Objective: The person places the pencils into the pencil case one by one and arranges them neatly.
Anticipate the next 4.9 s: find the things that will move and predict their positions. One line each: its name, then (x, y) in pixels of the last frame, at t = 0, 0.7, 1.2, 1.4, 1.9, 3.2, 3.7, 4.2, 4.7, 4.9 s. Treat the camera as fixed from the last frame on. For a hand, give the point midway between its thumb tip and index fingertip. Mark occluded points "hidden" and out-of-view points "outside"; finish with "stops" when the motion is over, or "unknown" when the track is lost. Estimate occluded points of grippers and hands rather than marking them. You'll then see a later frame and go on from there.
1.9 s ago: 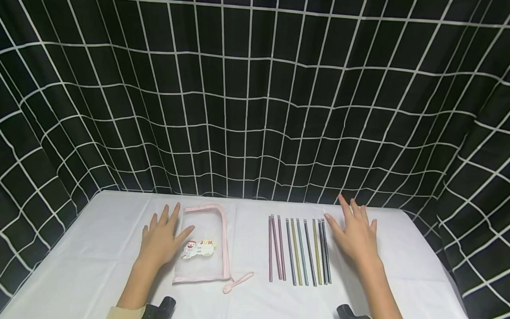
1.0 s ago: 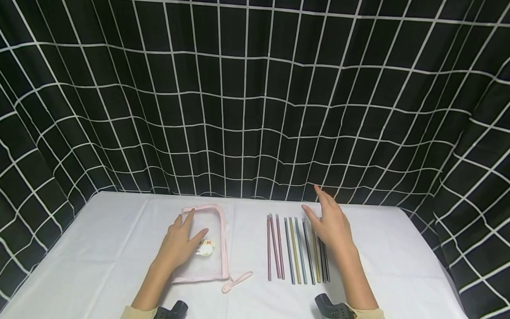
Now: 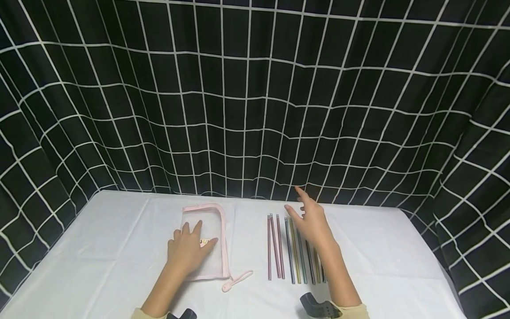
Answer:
clear pencil case with pink zipper: (203, 241) (203, 241) (209, 240) (210, 240) (213, 238) (215, 236) (215, 235) stops
pink pencil: (269, 247) (269, 247) (269, 247) (269, 247) (269, 247) (265, 248) (261, 249) stops
left hand: (223, 223) (229, 232) (238, 237) (237, 236) (238, 236) (233, 234) stops
right hand: (299, 193) (294, 198) (289, 205) (287, 208) (282, 215) (271, 225) (268, 230) stops

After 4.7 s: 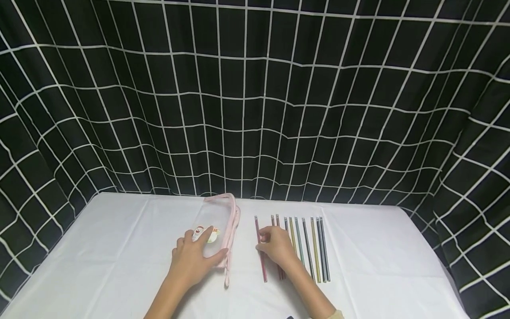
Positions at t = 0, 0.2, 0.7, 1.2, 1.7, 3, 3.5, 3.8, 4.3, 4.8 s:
pink pencil: (261, 249) (259, 249) (259, 250) (258, 249) (259, 250) (259, 236) (258, 230) (255, 225) (249, 219) (244, 219)
right hand: (268, 232) (266, 233) (267, 233) (268, 232) (269, 233) (271, 220) (270, 214) (268, 211) (262, 206) (260, 204)

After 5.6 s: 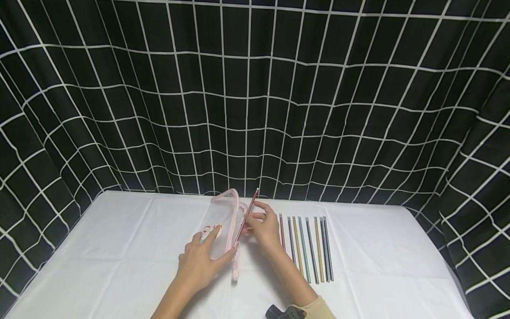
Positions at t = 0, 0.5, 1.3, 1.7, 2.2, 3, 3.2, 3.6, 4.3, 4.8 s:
pink pencil: (245, 221) (245, 221) (237, 226) (236, 226) (234, 229) (216, 228) stops
right hand: (262, 205) (261, 206) (253, 212) (252, 214) (252, 215) (266, 208) (268, 209) (278, 209) (289, 213) (287, 217)

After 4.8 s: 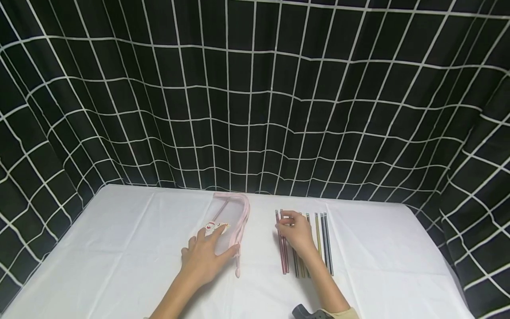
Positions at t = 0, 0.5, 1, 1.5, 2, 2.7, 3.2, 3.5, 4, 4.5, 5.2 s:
pink pencil: (280, 242) (277, 242) (273, 243) (268, 245) (267, 244) (271, 243) (269, 241) (269, 238) (266, 230) (264, 224) (259, 216)
right hand: (288, 213) (283, 216) (279, 223) (275, 230) (275, 230) (278, 230) (278, 228) (278, 223) (277, 216) (276, 211) (272, 205)

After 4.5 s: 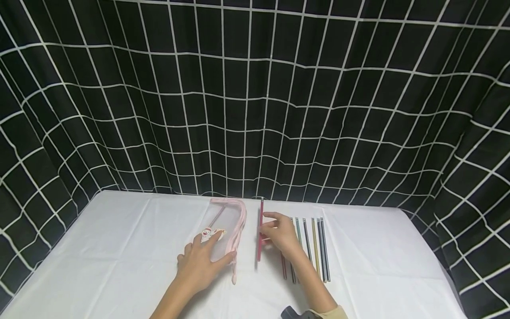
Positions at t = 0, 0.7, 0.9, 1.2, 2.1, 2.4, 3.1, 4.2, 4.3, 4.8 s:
pink pencil: (261, 229) (255, 221) (254, 221) (254, 222) (245, 227) (242, 228) (237, 232) hidden hidden hidden
right hand: (273, 216) (268, 209) (268, 210) (267, 209) (261, 213) (259, 215) (256, 219) (261, 216) (262, 216) (270, 214)

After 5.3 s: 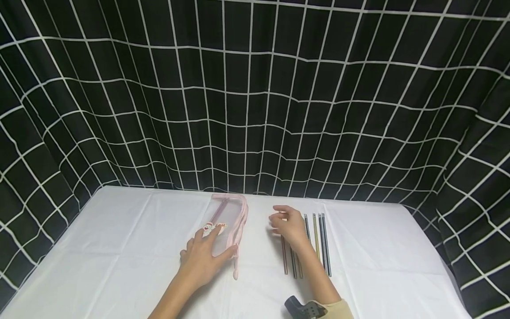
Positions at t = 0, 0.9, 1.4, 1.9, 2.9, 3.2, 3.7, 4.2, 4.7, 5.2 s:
pink pencil: (284, 244) (279, 243) (275, 242) (274, 243) (269, 241) (267, 239) (263, 236) (258, 231) (258, 225) (259, 221)
right hand: (283, 208) (286, 215) (282, 222) (281, 224) (278, 221) (276, 220) (273, 217) (272, 211) (277, 206) (278, 203)

